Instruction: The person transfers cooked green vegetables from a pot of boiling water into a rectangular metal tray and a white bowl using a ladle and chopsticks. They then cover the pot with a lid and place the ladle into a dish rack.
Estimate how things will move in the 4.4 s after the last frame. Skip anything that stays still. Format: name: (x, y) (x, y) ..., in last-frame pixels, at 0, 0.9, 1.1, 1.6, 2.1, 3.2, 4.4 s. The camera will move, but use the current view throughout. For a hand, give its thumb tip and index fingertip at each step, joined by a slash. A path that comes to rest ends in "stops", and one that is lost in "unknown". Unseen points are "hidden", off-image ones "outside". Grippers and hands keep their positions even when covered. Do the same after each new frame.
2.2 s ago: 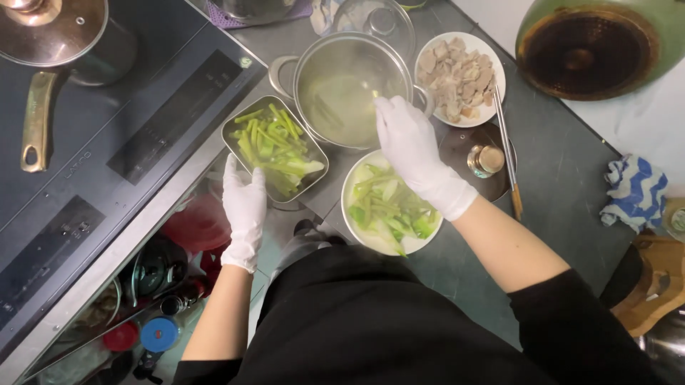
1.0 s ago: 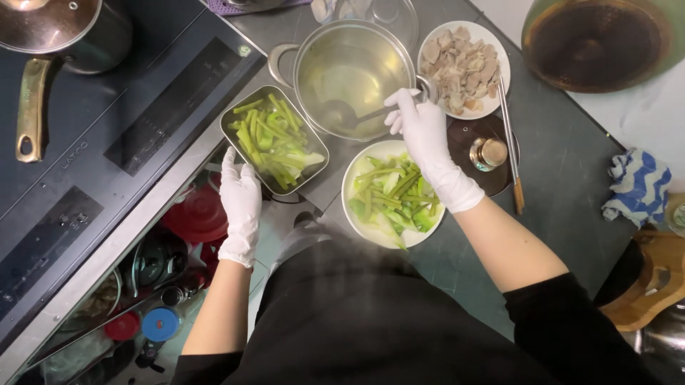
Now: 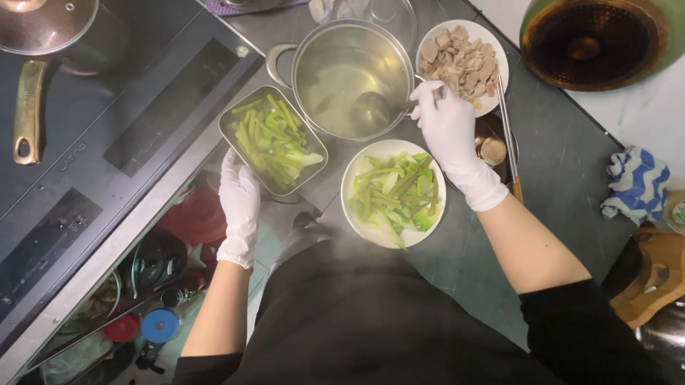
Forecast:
metal ladle: (380, 108) (341, 104) (343, 105) (350, 113) (351, 124) (351, 129) (308, 101)
left hand: (244, 168)/(233, 151) (245, 170)/(234, 150) (245, 170)/(234, 150) (245, 168)/(233, 149) (244, 168)/(234, 150) (245, 166)/(236, 149) (285, 155)/(279, 152)
right hand: (423, 85)/(415, 101) (392, 92)/(379, 102) (397, 92)/(385, 102) (406, 110)/(393, 117) (380, 174)/(370, 168) (369, 200)/(361, 192) (384, 154)/(367, 156)

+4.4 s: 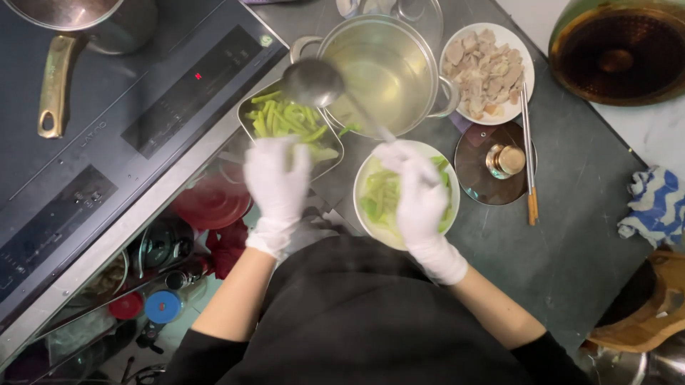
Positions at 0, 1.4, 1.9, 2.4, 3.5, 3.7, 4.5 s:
metal ladle: (334, 93) (377, 103) (364, 107) (360, 111) (318, 136) (318, 124) (315, 85)
rectangular metal tray of green vegetables: (290, 130) (290, 130) (290, 130) (290, 130) (290, 130) (294, 133) (258, 137)
left hand: (303, 146)/(297, 142) (266, 134)/(257, 126) (254, 140)/(245, 129) (257, 142)/(247, 131) (269, 157)/(260, 150) (282, 170)/(277, 172) (216, 183)/(216, 188)
right hand: (406, 152)/(388, 153) (436, 100)/(422, 101) (403, 129)/(391, 122) (377, 162)/(368, 154) (363, 185)/(350, 175) (361, 195)/(342, 183) (368, 171)/(354, 156)

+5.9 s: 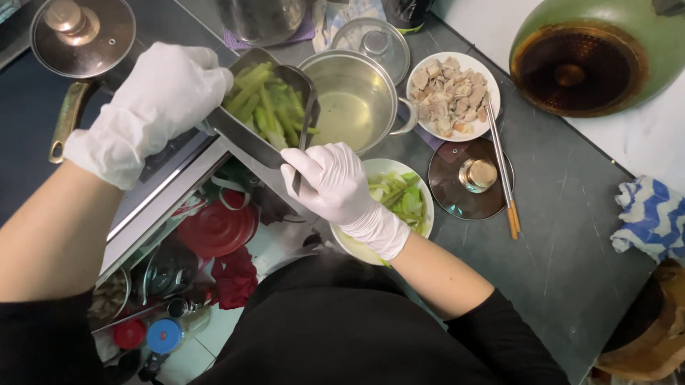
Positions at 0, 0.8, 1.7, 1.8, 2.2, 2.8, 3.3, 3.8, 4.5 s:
metal ladle: (308, 118) (308, 116) (304, 117) (301, 115) (275, 109) (257, 58) (278, 61) (520, 136) (598, 257)
rectangular metal tray of green vegetables: (262, 110) (263, 106) (259, 107) (259, 109) (269, 142) (244, 116) (259, 122) (363, 176) (498, 296)
left hand: (211, 82)/(212, 104) (226, 68)/(225, 92) (229, 63)/(229, 88) (222, 69)/(227, 94) (238, 187)/(239, 188) (220, 165)/(220, 173) (229, 165)/(229, 172) (309, 194)/(310, 197) (455, 298)/(445, 300)
right hand: (293, 157)/(288, 157) (299, 154)/(287, 148) (298, 153)/(283, 146) (295, 155)/(279, 148) (311, 185)/(293, 174) (329, 144)/(320, 124) (373, 139)/(362, 114) (623, 235)/(611, 210) (662, 345)/(649, 327)

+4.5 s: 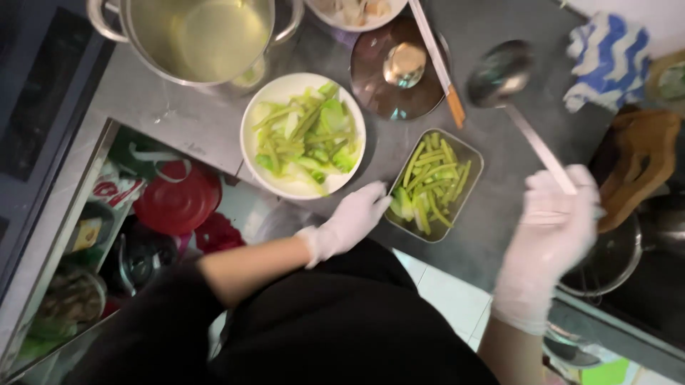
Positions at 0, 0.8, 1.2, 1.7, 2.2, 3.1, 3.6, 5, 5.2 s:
metal ladle: (516, 109) (226, 93) (227, 67) (194, 104) (147, 135) (161, 143) (147, 143) (151, 135) (154, 139)
long metal chopsticks with wooden handles: (435, 56) (425, 28) (330, 59) (301, 186) (397, 181) (417, 158) (402, 139) (536, 260) (523, 250)
left hand: (390, 200)/(381, 205) (284, 129)/(304, 109) (295, 108)/(313, 92) (255, 138)/(276, 138) (187, 156)/(219, 148) (195, 163)/(223, 153) (187, 164)/(214, 153) (188, 156)/(217, 143) (189, 158)/(218, 145)
right hand: (581, 184)/(571, 169) (444, 83)/(447, 51) (369, 147)/(361, 123) (315, 210)/(304, 176) (385, 160)/(379, 148) (423, 142)/(412, 141) (410, 122)/(399, 121) (525, 236)/(504, 231) (504, 227)/(488, 223)

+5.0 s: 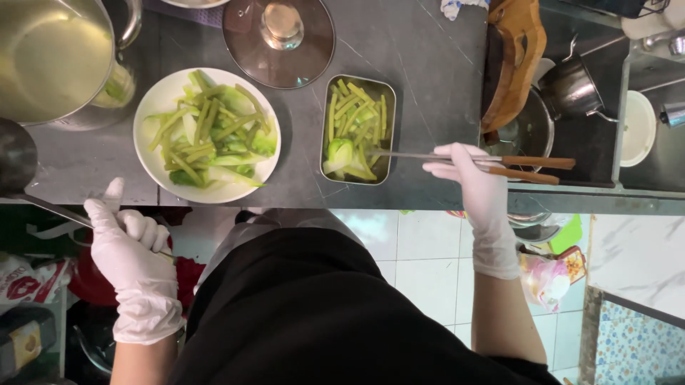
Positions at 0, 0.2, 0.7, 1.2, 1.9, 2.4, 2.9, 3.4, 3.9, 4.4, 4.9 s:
metal ladle: (30, 197) (35, 200) (11, 221) outside (4, 241) (33, 226) (30, 223) (23, 235) (21, 241) (19, 249) (15, 252)
long metal chopsticks with wooden handles: (469, 161) (455, 157) (454, 129) (446, 116) (290, 177) (325, 146) (295, 173) (271, 173) (290, 144) (211, 153) (265, 113)
left hand: (87, 203)/(119, 179) (90, 205)/(122, 180) (70, 226)/(108, 196) (52, 229)/(93, 199) (62, 242)/(95, 209) (83, 232)/(118, 203) (81, 229)/(118, 199) (75, 239)/(111, 208) (72, 245)/(108, 213) (71, 251)/(107, 216) (69, 252)/(101, 219)
right hand: (453, 145)/(435, 149) (432, 145)/(418, 147) (430, 115)/(418, 113) (424, 99)/(404, 95) (254, 181)/(249, 178) (289, 141)/(284, 152) (270, 173)/(265, 183) (253, 174)/(241, 177) (244, 139)/(233, 142) (181, 150)/(173, 148) (241, 102)/(231, 105)

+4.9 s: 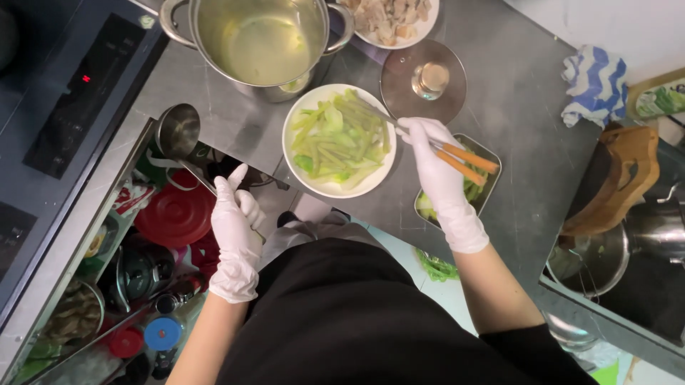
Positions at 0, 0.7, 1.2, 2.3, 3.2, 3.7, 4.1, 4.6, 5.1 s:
metal ladle: (187, 164) (192, 156) (195, 157) (190, 153) (201, 147) (219, 138) (234, 128) (212, 137) (207, 144)
long metal chopsticks with wooden handles: (423, 139) (396, 196) (401, 176) (429, 144) (456, 173) (595, 240) (569, 219) (490, 178) (474, 181)
left hand: (219, 181)/(246, 166) (221, 174)/(250, 160) (224, 175)/(253, 162) (222, 172)/(249, 159) (230, 167)/(257, 155) (250, 159)/(273, 148) (260, 154)/(288, 146) (241, 160)/(271, 149) (235, 165)/(264, 154)
right hand: (410, 124)/(398, 123) (378, 187)/(370, 186) (379, 163)/(373, 159) (434, 127)/(420, 128) (469, 158)/(449, 159) (577, 225)/(562, 220) (566, 196)/(546, 196) (482, 158)/(466, 154) (452, 157)/(445, 159)

